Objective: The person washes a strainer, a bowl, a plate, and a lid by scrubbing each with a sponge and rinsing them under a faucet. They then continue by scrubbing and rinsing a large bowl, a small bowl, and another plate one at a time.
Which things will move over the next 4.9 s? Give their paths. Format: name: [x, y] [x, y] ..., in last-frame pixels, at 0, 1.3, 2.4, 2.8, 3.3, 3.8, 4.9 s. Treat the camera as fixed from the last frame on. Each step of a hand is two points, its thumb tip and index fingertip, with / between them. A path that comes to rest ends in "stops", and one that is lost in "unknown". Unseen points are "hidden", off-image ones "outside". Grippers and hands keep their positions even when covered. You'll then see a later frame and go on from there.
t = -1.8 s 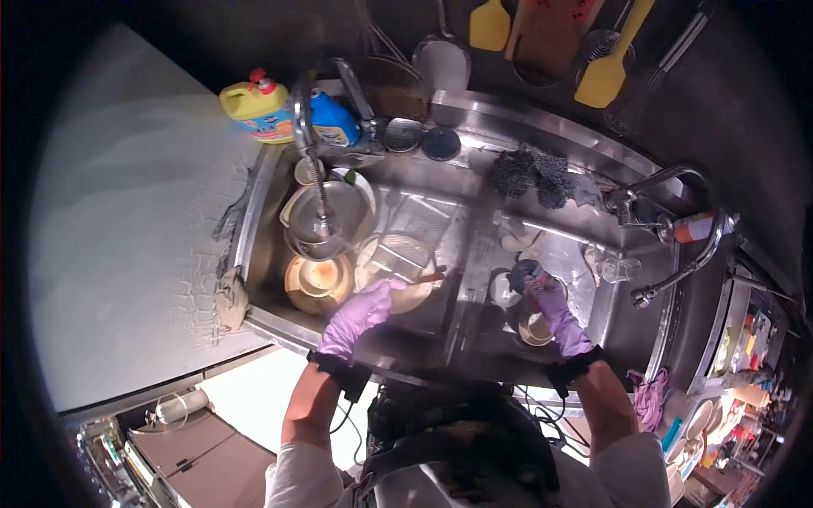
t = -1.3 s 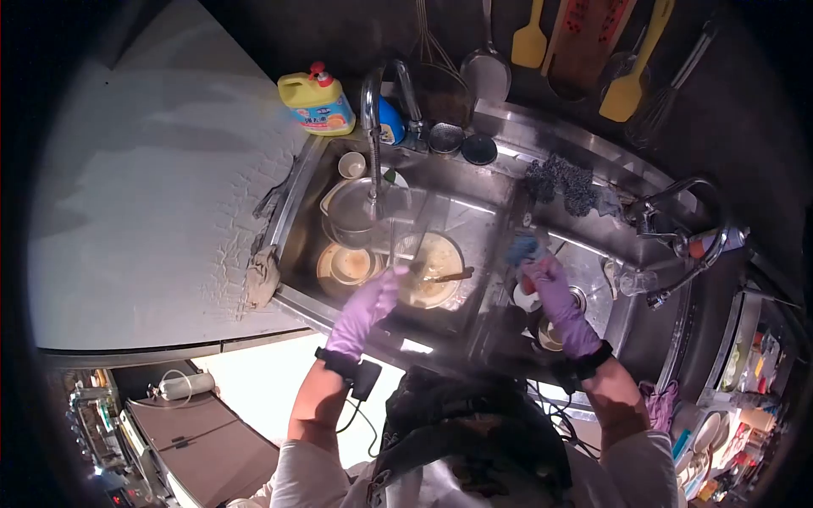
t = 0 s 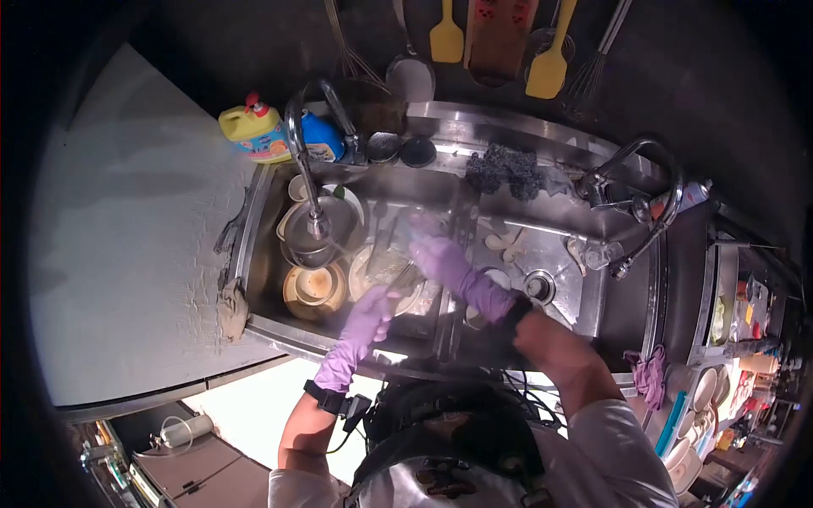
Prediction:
clear rectangular plastic container: [404, 244] [408, 241] [410, 246] [433, 250] [400, 239] [391, 246] [378, 235]
blue and red scrubbing sponge: [409, 234] [396, 235] [456, 232] [480, 214] [484, 215] [422, 260] [417, 261]
left hand: [383, 315]/[391, 293] [388, 288]/[393, 284] [394, 296]/[407, 303] [416, 292]/[429, 297] [369, 277]/[372, 279] [392, 298]/[399, 301] [367, 278]/[371, 280]
right hand: [415, 255]/[410, 238] [399, 238]/[384, 222] [454, 215]/[433, 218] [503, 212]/[487, 205] [505, 215]/[492, 204] [436, 255]/[427, 260] [415, 256]/[413, 255]

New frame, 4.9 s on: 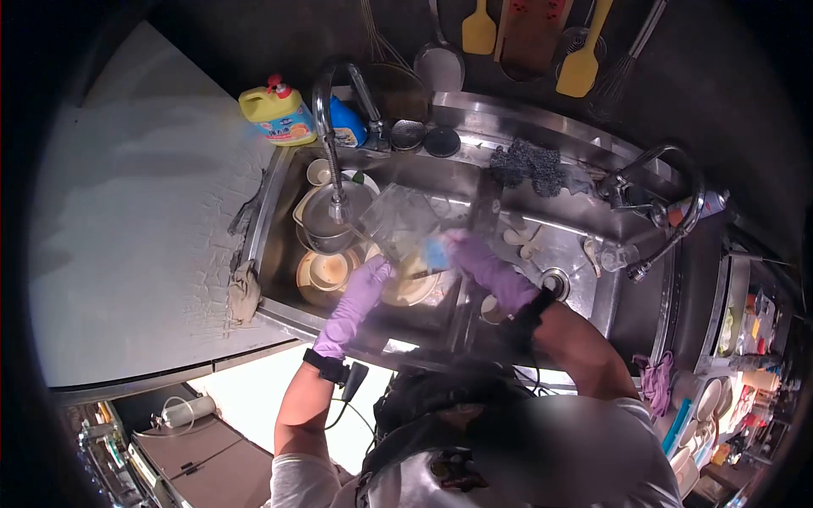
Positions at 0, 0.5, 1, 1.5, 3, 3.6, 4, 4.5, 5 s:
clear rectangular plastic container: [400, 222] [434, 221] [394, 224] [414, 229] [435, 236] [443, 219] [419, 210] [436, 203] [517, 253]
blue and red scrubbing sponge: [437, 251] [436, 220] [470, 241] [475, 223] [443, 227] [452, 234] [423, 242] [477, 281] [570, 288]
left hand: [387, 265]/[391, 268] [421, 288]/[423, 293] [378, 270]/[387, 277] [396, 290]/[404, 297] [387, 284]/[398, 294] [436, 290]/[436, 289] [411, 274]/[406, 266] [428, 264]/[425, 259] [473, 259]/[479, 258]
right hand: [436, 246]/[433, 245] [425, 223]/[425, 205] [477, 235]/[471, 233] [484, 222]/[479, 216] [466, 224]/[447, 222] [457, 227]/[455, 208] [433, 245]/[427, 230] [478, 275]/[474, 274] [573, 272]/[562, 273]

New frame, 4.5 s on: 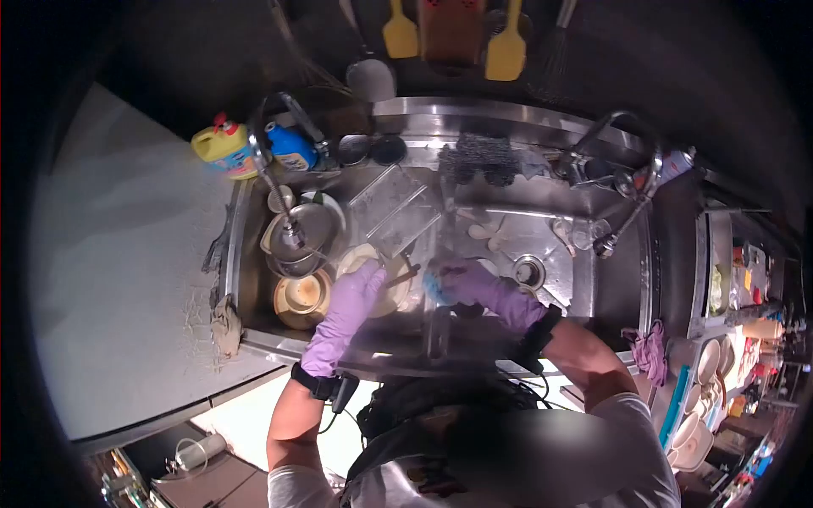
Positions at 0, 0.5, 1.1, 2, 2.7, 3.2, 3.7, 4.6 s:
clear rectangular plastic container: [395, 211] [485, 246] [532, 231] stops
blue and red scrubbing sponge: [437, 283] [543, 273] [529, 259] [437, 238] [389, 238] [396, 224] [400, 240] [454, 249]
small cream bowl: hidden hidden [356, 272] [338, 256] [381, 270] [383, 258] [371, 266] [429, 263]
left hand: [382, 275]/[380, 270] [428, 262]/[435, 260] [361, 280]/[359, 278] [318, 255]/[326, 252] [389, 303]/[393, 288] [393, 280]/[388, 271] [353, 261]/[357, 243] [429, 278]/[423, 242]
right hand: [436, 277]/[433, 276] [543, 257]/[532, 259] [540, 242]/[528, 247] [442, 241]/[437, 231] [392, 235]/[381, 248] [412, 237]/[398, 231] [389, 251]/[383, 244] [446, 242]/[441, 252]

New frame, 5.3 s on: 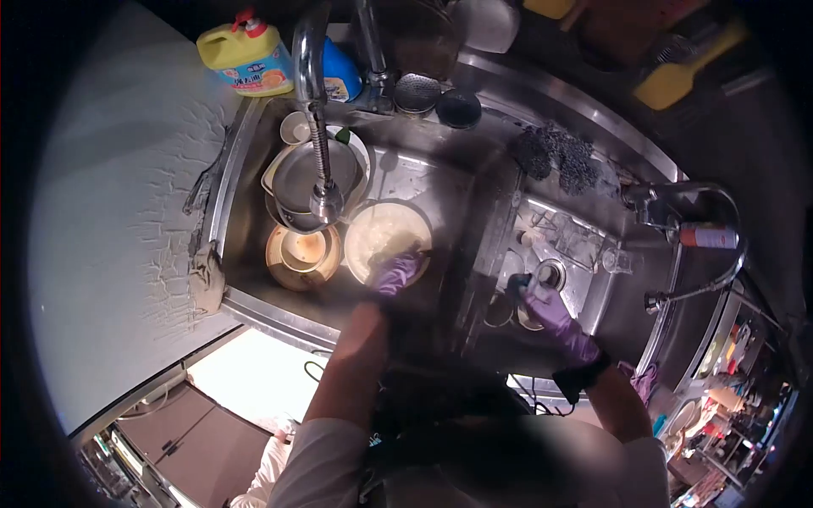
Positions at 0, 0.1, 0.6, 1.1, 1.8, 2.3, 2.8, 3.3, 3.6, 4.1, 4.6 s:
blue and red scrubbing sponge: [518, 287] [519, 285] [516, 255] [463, 269] [473, 272] [476, 274] [479, 284] [471, 289] [475, 288] [469, 282] [444, 269]
metal spoon: [417, 254] [418, 256] [357, 226] [355, 227] [351, 219] [357, 226] [355, 211] [359, 215] [360, 224] [382, 224] [420, 251]
left hand: [418, 254]/[417, 245] [419, 255]/[422, 256] [366, 244]/[358, 228] [342, 265]/[341, 255] [333, 258]/[339, 241] [364, 257]/[367, 239] [348, 252]/[353, 227] [359, 260]/[359, 242] [354, 269]/[364, 251] [376, 273]/[377, 273] [416, 289]/[424, 273]
right hand: [526, 292]/[519, 287] [529, 291]/[522, 286] [519, 268]/[516, 248] [468, 275]/[463, 268] [479, 274]/[474, 263] [482, 278]/[480, 272] [490, 284]/[483, 277] [480, 287]/[479, 291] [485, 288]/[476, 283] [474, 285]/[471, 271] [442, 259]/[444, 247]

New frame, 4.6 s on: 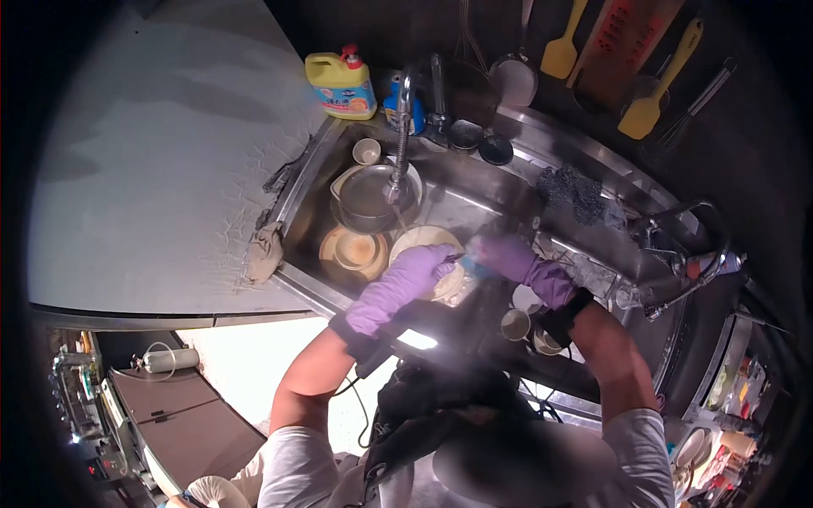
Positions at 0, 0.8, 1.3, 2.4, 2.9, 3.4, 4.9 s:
blue and red scrubbing sponge: [473, 264] [496, 220] [479, 242] [545, 278] [548, 272] [552, 274] [575, 256]
metal spoon: [455, 258] [475, 250] [463, 212] [548, 259] hidden hidden hidden
large white plate: [385, 196] [385, 196] [385, 196] [385, 196] [385, 196] [389, 214] [439, 222]
left hand: [450, 263]/[457, 252] [474, 268]/[479, 279] [481, 265]/[483, 275] [401, 273]/[397, 273] [406, 268]/[398, 264] [418, 256]/[403, 234] [415, 216]/[413, 201]
right hand: [472, 254]/[475, 248] [504, 203]/[504, 209] [485, 246]/[482, 244] [554, 268]/[549, 274] [563, 262]/[557, 274] [569, 267]/[563, 280] [596, 257]/[583, 244]

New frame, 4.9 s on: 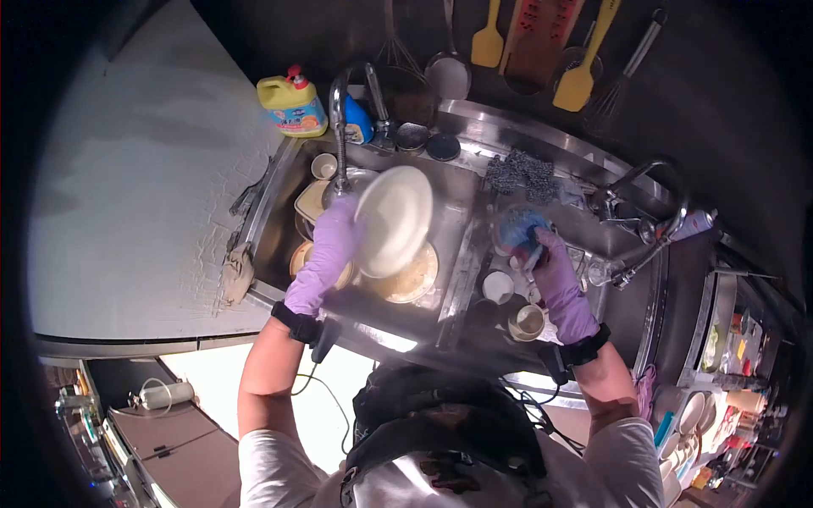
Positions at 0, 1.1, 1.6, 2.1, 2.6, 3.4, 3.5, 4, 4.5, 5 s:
blue and red scrubbing sponge: [521, 232] [460, 264] [507, 229] [443, 256] [509, 237] [494, 280] [485, 289] [514, 209] [478, 196] [456, 188]
large white plate: [393, 222] [477, 259] [477, 263] [476, 257] [481, 258] [473, 266] [463, 267] [458, 246] [448, 244] [450, 235]
left hand: [363, 217]/[360, 204] [436, 254]/[434, 243] [442, 271]/[437, 249] [431, 253]/[448, 259] [449, 258]/[452, 256] [451, 276]/[446, 251] [470, 304]/[473, 286] [455, 268]/[460, 269] [426, 269]/[442, 238] [440, 242]/[446, 235]
right hand: [542, 230]/[529, 220] [456, 297]/[447, 276] [501, 260]/[487, 244] [433, 283]/[431, 263] [517, 265]/[505, 251] [507, 299]/[501, 295] [499, 313]/[488, 309] [514, 230]/[520, 211] [475, 179]/[457, 170] [451, 198]/[451, 173]

